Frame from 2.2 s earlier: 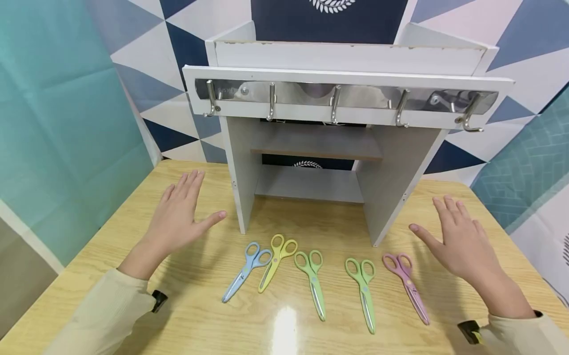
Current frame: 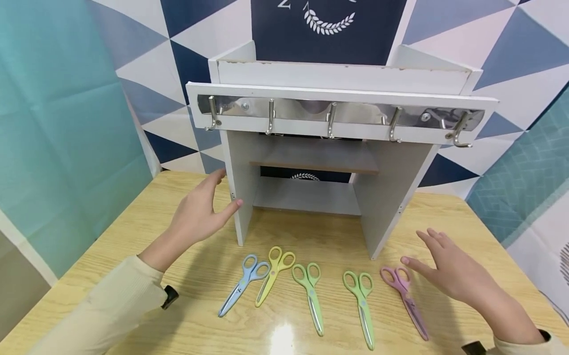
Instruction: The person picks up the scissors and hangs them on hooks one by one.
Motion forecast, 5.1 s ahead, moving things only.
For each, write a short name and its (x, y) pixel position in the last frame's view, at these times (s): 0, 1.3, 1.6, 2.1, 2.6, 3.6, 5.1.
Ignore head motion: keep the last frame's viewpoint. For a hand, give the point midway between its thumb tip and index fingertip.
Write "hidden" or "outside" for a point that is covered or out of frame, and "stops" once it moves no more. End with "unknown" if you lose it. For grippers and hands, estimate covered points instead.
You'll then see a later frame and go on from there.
left hand: (242, 184) (246, 171) (246, 172) (248, 177) (249, 183) (246, 191) (243, 194)

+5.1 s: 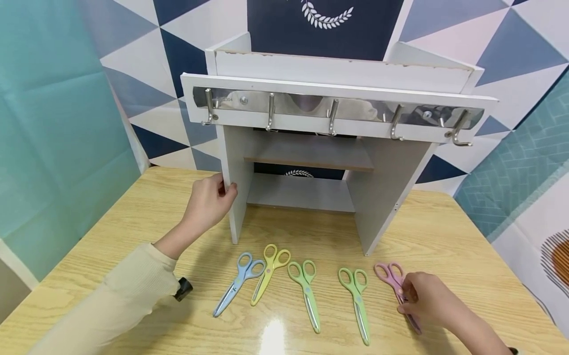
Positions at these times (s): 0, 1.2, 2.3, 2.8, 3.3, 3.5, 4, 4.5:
right hand: (411, 302) (415, 302) (423, 295) (422, 295) (417, 295) stops

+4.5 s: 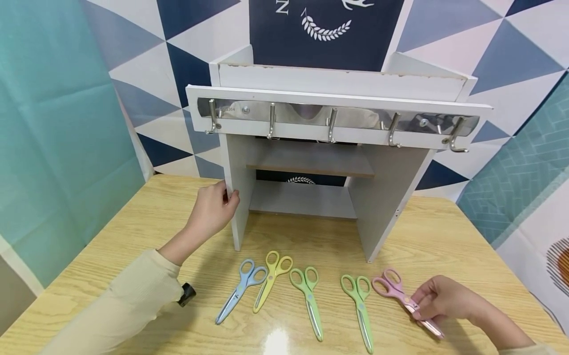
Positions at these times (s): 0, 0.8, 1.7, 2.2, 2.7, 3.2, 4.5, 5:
pink scissors: (398, 290) (395, 287) (387, 277) (380, 271) (378, 265) (377, 260) (372, 254) (375, 249)

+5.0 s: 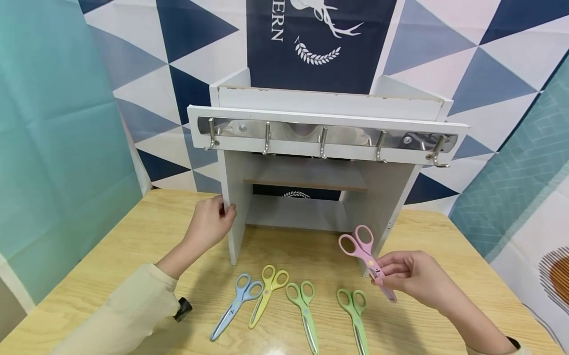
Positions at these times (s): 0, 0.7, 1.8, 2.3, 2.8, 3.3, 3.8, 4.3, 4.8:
pink scissors: (368, 259) (377, 234) (405, 209) (417, 200) (428, 190) (427, 187) (421, 191) (424, 189) (419, 191)
right hand: (383, 277) (390, 252) (409, 230) (419, 221) (430, 211) (430, 208) (427, 211) stops

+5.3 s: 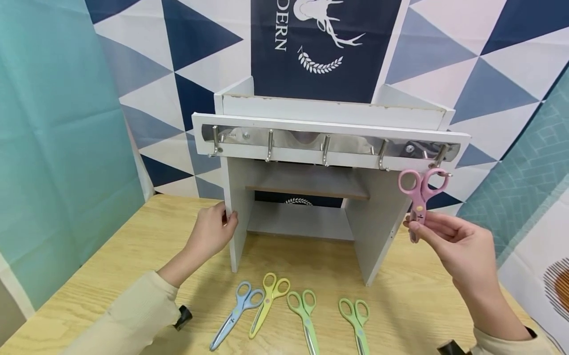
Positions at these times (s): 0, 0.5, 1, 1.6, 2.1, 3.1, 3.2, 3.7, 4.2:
light green scissors: (358, 328) (358, 328) (358, 328) (358, 328) (358, 328) (352, 320) stops
right hand: (423, 223) (421, 229) (404, 249) (381, 283) (370, 305) (357, 310) (357, 309) (361, 321) (364, 334)

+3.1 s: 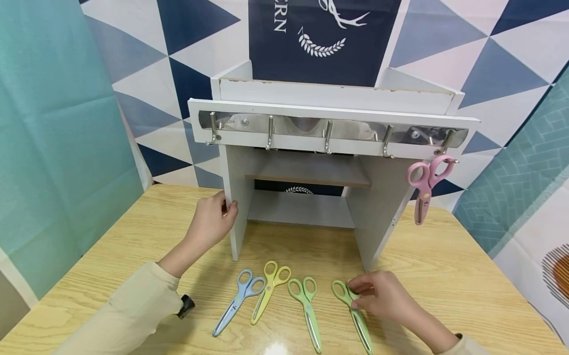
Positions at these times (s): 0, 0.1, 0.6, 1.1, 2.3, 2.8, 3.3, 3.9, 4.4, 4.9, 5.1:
light green scissors: (354, 309) (354, 309) (353, 307) (354, 308) (360, 294) (360, 294) (357, 293) (362, 289) (367, 288) (360, 293) (356, 294)
right hand: (358, 298) (358, 297) (362, 309) (365, 322) (376, 312) (377, 311) (379, 307) (385, 299) (388, 299) (378, 305) (375, 307)

